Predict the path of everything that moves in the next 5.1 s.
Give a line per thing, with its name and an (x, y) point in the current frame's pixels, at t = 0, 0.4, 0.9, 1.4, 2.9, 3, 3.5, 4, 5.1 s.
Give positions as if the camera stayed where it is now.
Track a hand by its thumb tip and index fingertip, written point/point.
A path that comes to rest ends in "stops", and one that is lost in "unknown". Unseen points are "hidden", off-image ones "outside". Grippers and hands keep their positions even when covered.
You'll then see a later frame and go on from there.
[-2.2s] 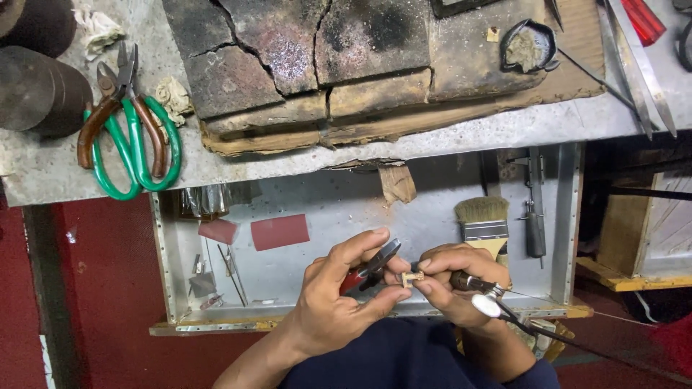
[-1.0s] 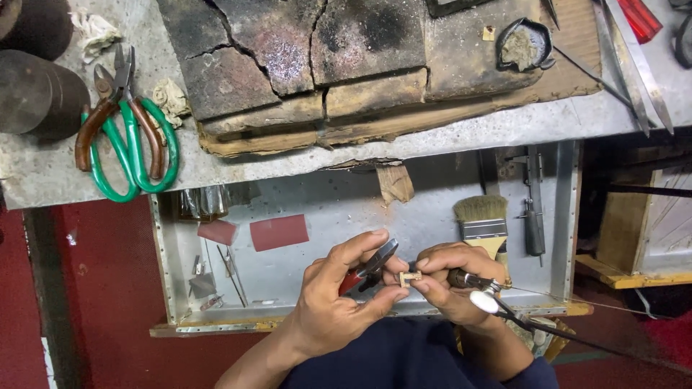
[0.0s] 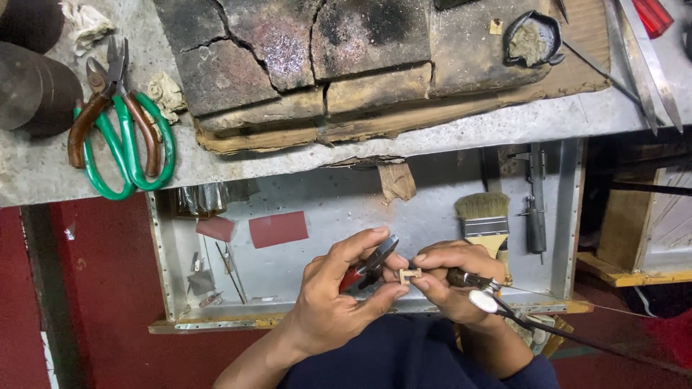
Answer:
jeweler's saw: (521, 321) (521, 321) (520, 320) (512, 297) (443, 255) (433, 251) (424, 252) (436, 252) (421, 252)
small gold jewelry piece: (409, 276) (409, 274) (411, 274) (412, 245) hidden hidden hidden hidden hidden
left hand: (403, 290)/(385, 231) (403, 289)/(384, 231) (405, 290)/(386, 231) (355, 276)/(381, 242) (357, 254)/(378, 205) (359, 255)/(378, 206) (360, 252)/(382, 202) (354, 248)/(382, 200) (347, 249)/(382, 202)
right hand: (413, 277)/(417, 260) (413, 278)/(417, 261) (414, 275)/(418, 261) (418, 244)/(424, 232) (425, 259)/(413, 242) (425, 258)/(415, 238) (419, 258)/(413, 235) (424, 262)/(417, 236) (416, 259)/(413, 234)

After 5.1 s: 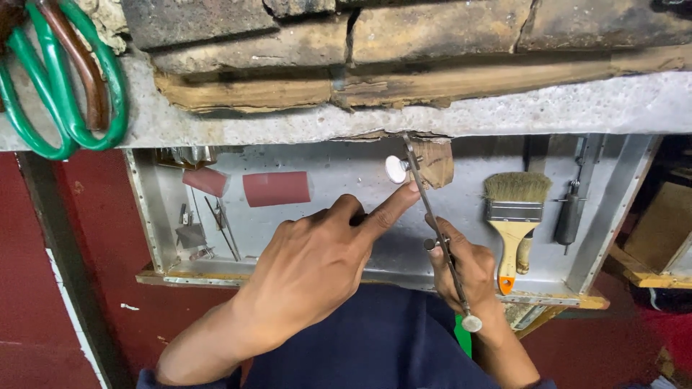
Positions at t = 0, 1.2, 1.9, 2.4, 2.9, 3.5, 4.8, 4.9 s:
jeweler's saw: (442, 240) (533, 243) (616, 362) (627, 351) (609, 326) (608, 314) (527, 258) (480, 243)
red-handled pliers: hidden hidden (467, 276) (477, 287) (452, 284) (454, 272) hidden hidden
small gold jewelry piece: hidden hidden (469, 265) (477, 271) (465, 258) (466, 251) (414, 203) (418, 199)
left hand: (359, 238)/(409, 187) (380, 243)/(417, 189) (402, 315)/(462, 270) (400, 321)/(473, 278) (384, 320)/(447, 276) (391, 303)/(447, 267) (375, 259)/(403, 197) (376, 255)/(406, 194)
right hand: (436, 248)/(435, 217) (461, 244)/(451, 215) (470, 285)/(483, 250) (477, 289)/(481, 247) (466, 268)/(479, 241) (460, 263)/(483, 238) (437, 220)/(424, 212) (423, 218)/(414, 216)

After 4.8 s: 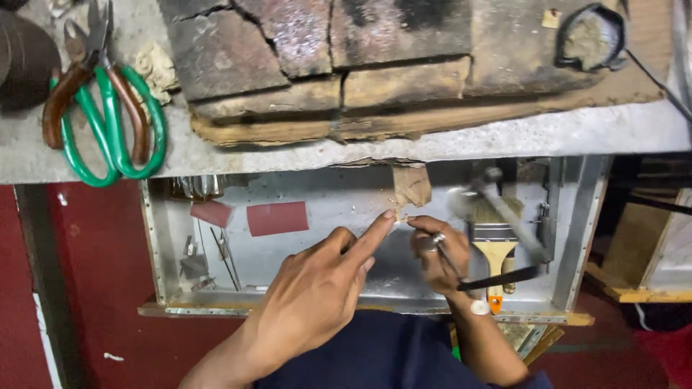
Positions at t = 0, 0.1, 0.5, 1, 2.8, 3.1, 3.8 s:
jeweler's saw: (503, 265) (463, 257) (459, 252) (456, 271) (447, 262) (444, 261) (451, 260)
left hand: (368, 269)/(389, 212) (368, 265)/(391, 210) (367, 267)/(397, 210) (368, 261)/(399, 209) (368, 261)/(395, 225) (368, 259)/(397, 220) (367, 260)/(398, 219)
right hand: (422, 236)/(410, 230) (410, 236)/(402, 236) (405, 227)/(399, 220) (440, 232)/(431, 221) (429, 232)/(416, 232) (434, 223)/(430, 225) (428, 240)/(430, 243)

